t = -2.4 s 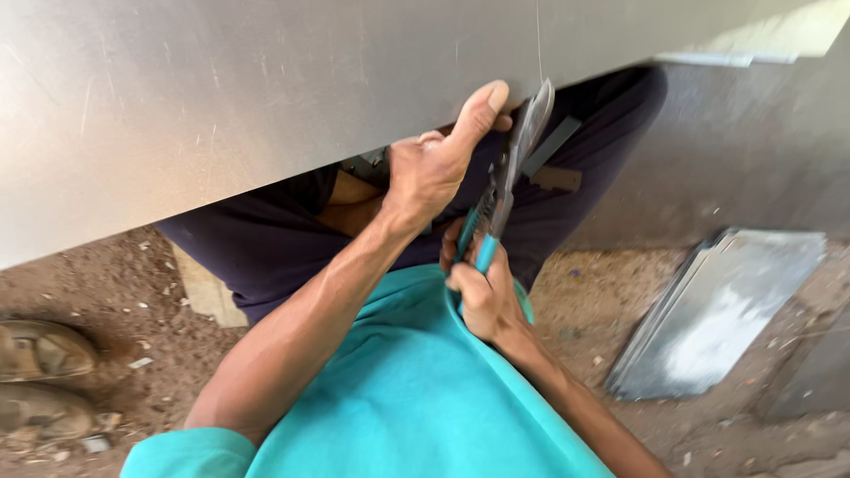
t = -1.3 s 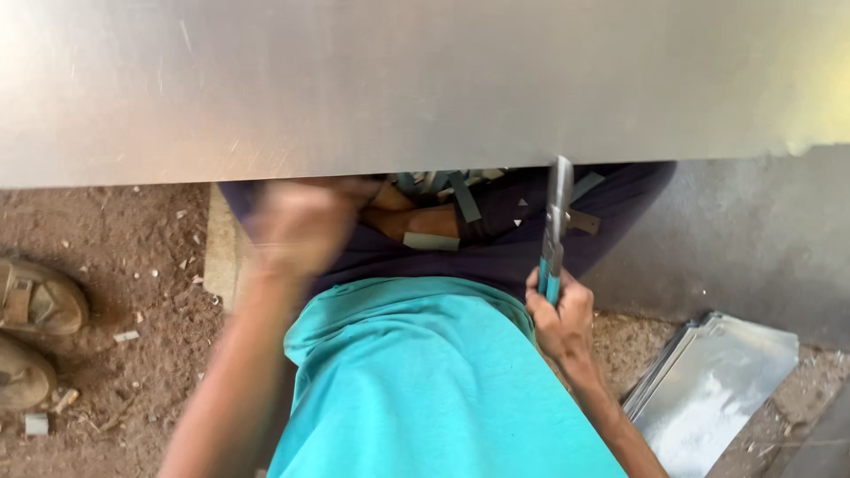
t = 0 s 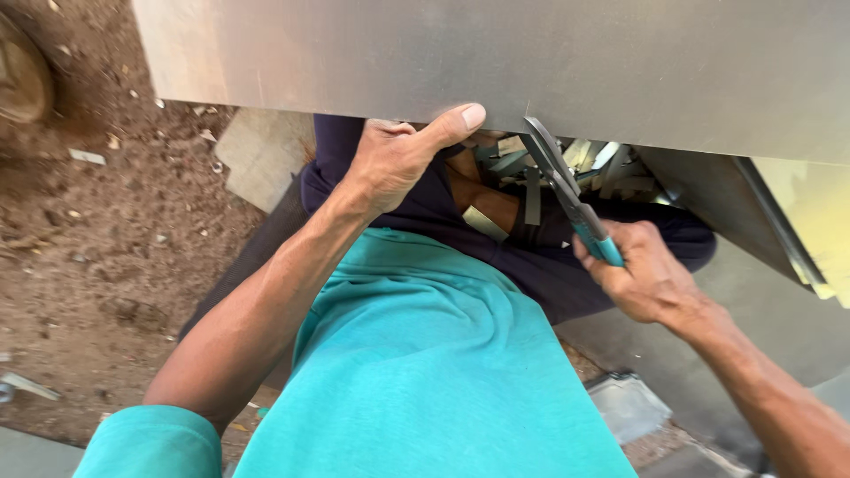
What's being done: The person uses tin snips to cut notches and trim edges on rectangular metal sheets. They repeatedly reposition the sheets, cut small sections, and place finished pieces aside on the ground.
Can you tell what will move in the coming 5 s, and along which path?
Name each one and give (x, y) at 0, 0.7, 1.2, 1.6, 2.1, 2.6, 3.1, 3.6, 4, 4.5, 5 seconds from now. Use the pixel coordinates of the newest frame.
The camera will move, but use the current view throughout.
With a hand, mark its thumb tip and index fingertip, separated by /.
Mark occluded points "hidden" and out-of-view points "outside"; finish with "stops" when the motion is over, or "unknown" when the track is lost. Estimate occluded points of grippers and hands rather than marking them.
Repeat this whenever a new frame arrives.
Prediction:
teal-handled tin snips: (571, 197) (592, 212) (592, 254) (543, 295) (543, 295) (543, 295) (543, 295) (543, 295) (543, 295) (543, 295) (531, 299)
large metal sheet with round dent: (491, 64) (456, 63) (458, 43) (453, 51) (487, 51) (676, 119) (681, 71) (692, 93) (686, 88) (678, 70) (713, 112)
small dark metal marking template: (647, 264) (647, 264) (647, 264) (647, 264) (642, 260) (771, 250) (775, 236) (779, 224) (695, 232) (617, 239) (559, 245)
left hand: (472, 118)/(481, 118) (596, 160)/(601, 139) (656, 132)/(636, 128) (465, 128)/(505, 106) (375, 130)/(356, 135) (660, 217)/(629, 230) (676, 209)/(638, 219) (672, 218)/(632, 237) (664, 229)/(637, 243) (622, 178)/(589, 193) (691, 252)/(666, 252)
right hand: (593, 262)/(589, 257) (527, 273)/(523, 271) (588, 302)/(590, 308) (604, 265)/(620, 249) (625, 258)/(650, 247) (758, 263)/(778, 261) (807, 274)/(823, 263) (791, 251)/(805, 242) (830, 262)/(815, 248) (627, 319)/(636, 307) (532, 343)/(543, 329)

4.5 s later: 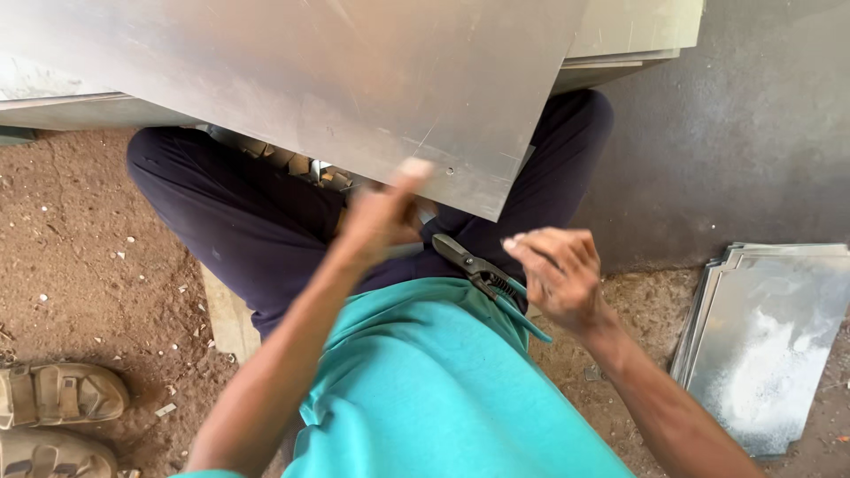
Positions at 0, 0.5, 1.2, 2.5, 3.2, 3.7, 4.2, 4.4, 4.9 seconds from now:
teal-handled tin snips: (487, 279) (502, 282) (548, 247) (399, 242) (381, 231) (364, 219) (440, 240) (461, 214) (346, 203)
large metal sheet with round dent: (359, 80) (407, 77) (435, 108) (280, 122) (271, 120) (260, 114) (241, 112) (241, 112) (178, 130)
small dark metal marking template: (509, 189) (492, 225) stops
narrow metal offcut strip: hidden hidden hidden hidden (297, 222) (292, 216) (253, 239) hidden hidden
left hand: (408, 158)/(411, 183) (517, 157)/(517, 170) (544, 174)/(542, 177) (295, 237)/(306, 231) (300, 237)/(310, 237) (305, 235)/(309, 241) (276, 219)/(259, 209) (294, 200)/(297, 197) (188, 242)/(194, 214)
right hand: (527, 242)/(508, 230) (529, 319)/(532, 299) (536, 312)/(520, 289) (444, 301)/(424, 277) (424, 277)/(422, 271) (405, 257)/(406, 253) (471, 272)/(467, 269) (494, 260)/(490, 261) (406, 246)/(384, 233)

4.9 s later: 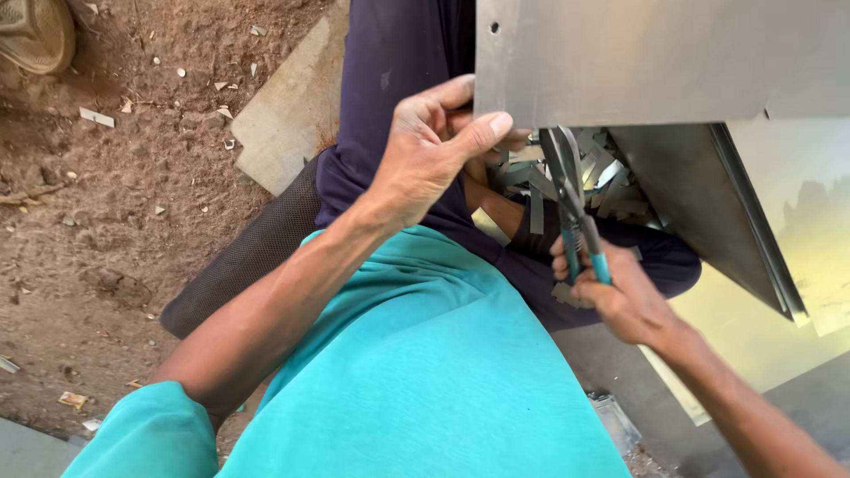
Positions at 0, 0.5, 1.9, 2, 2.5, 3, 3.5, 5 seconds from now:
teal-handled tin snips: (575, 210) (582, 193) (560, 280) (561, 280) (556, 227) (549, 212) (484, 274) (528, 338)
large metal sheet with round dent: (657, 60) (628, 68) (701, 161) (697, 158) (683, 110) (693, 88) outside outside
left hand: (502, 126)/(513, 98) (491, 110)/(497, 91) (641, 253)/(634, 247) (641, 254)/(633, 248) (570, 153)/(558, 148) (565, 131)/(548, 132) (558, 82)/(553, 64) (702, 198)/(660, 204)
right hand: (583, 290)/(560, 254) (612, 254)/(609, 252) (531, 306)/(531, 287) (530, 303)/(527, 287) (558, 296)/(548, 280) (558, 276)/(550, 276) (508, 305)/(518, 282) (578, 370)/(567, 374)

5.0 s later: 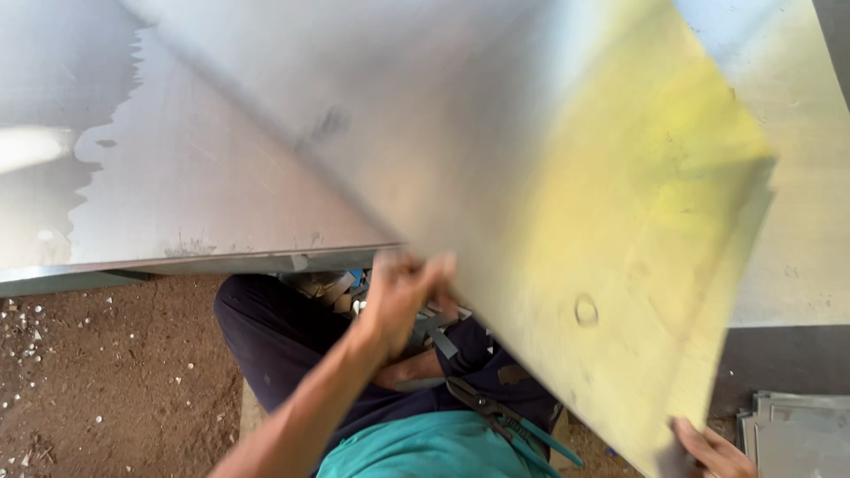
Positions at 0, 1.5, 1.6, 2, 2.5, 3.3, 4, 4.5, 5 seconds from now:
large metal sheet with round dent: (531, 166) (591, 136) (591, 136) (591, 136) (591, 136) hidden hidden hidden hidden
large metal sheet with blue stamp: (797, 186) (794, 244) (816, 253) (797, 336) (774, 247) (346, 209) (377, 236) (388, 252) (401, 247)
small dark metal marking template: (513, 376) (513, 376) (513, 376) (513, 376) (513, 376) (513, 376) (493, 368) (496, 362) (498, 358)
left hand: (445, 265)/(445, 285) (620, 321)/(608, 338) (636, 288)/(620, 303) (691, 294)/(691, 280) (735, 294)/(722, 206) (325, 330)/(330, 342) (485, 298)/(549, 275) (484, 294)/(550, 270) (427, 335)/(434, 323)
right hand: (687, 399)/(693, 412) (769, 348)/(765, 354) (808, 370)/(801, 373) outside (719, 420)/(713, 421) (658, 332)/(658, 320) (504, 380)/(507, 364) (461, 362)/(473, 335) (503, 343)/(509, 336)

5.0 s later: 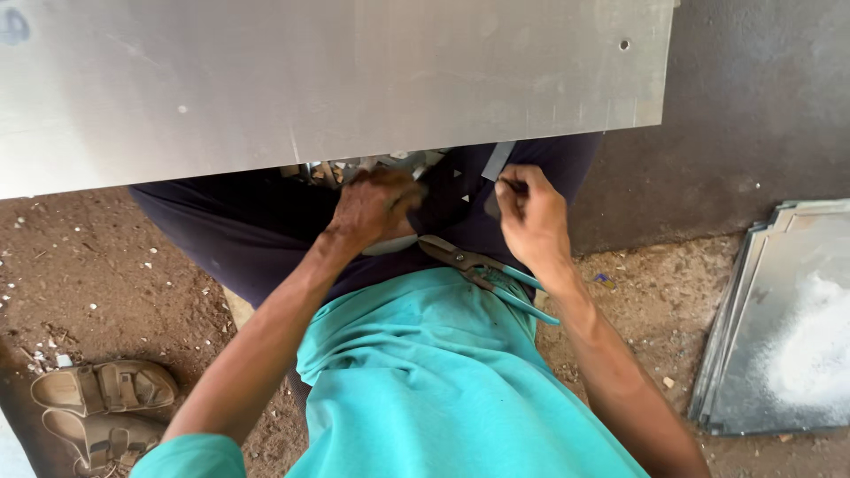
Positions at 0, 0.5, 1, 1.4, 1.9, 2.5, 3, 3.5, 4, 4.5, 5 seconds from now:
teal-handled tin snips: (481, 272) (481, 272) (481, 272) (481, 272) (481, 272) (481, 272) (481, 272) (538, 278) (422, 233) (428, 224) (489, 224)
large metal sheet with blue stamp: (332, 80) (332, 80) (332, 80) (362, 84) (367, 91) (378, 89) (355, 100) (289, 169) (254, 184) (286, 167) (289, 126)
small dark metal marking template: (497, 203) (447, 180) (562, 219) (651, 124) (725, 137) (491, 191) (502, 151) (502, 151) (502, 151) (502, 151) hidden
left hand: (411, 192)/(417, 176) (395, 247)/(408, 219) (467, 218)/(484, 181) (452, 132)/(551, 77) (460, 135)/(550, 85) (483, 153)/(567, 87) (533, 210)/(532, 200) (258, 244)/(252, 216) (317, 262)/(324, 251) (290, 254)/(295, 232) (422, 139)/(431, 140)
right hand: (501, 186)/(508, 177) (473, 171)/(469, 168) (567, 221)/(570, 210) (656, 151)/(666, 133) (722, 134)/(720, 123) (514, 177)/(517, 170) (527, 211)/(543, 167) (551, 299)/(559, 283) (490, 279)/(476, 262) (492, 258)/(494, 262) (484, 308)/(464, 270)

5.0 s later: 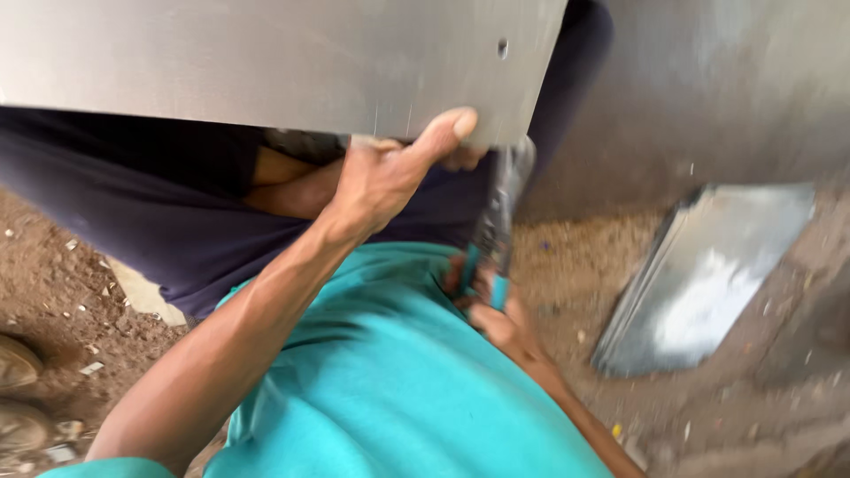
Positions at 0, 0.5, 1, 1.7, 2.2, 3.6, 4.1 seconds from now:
teal-handled tin snips: (497, 226) (530, 196) (526, 180) (567, 159) (556, 230) (627, 167) (486, 237)
large metal sheet with blue stamp: (292, 64) (384, 57) (351, 40) (349, 25) outside (467, 4) (283, 78)
narrow metal offcut strip: hidden hidden hidden (605, 104) (622, 59) hidden hidden
left hand: (467, 124)/(469, 124) (516, 120)/(521, 116) (508, 140)/(496, 153) (515, 180)/(512, 172) (628, 95)/(599, 84) (648, 104)/(632, 109) (287, 170)/(285, 166)
right hand: (476, 317)/(456, 268) (491, 287)/(476, 252) (484, 262)/(475, 259) (529, 237)/(526, 224) (517, 288)/(514, 274) (540, 244)/(530, 223) (540, 294)/(509, 260)

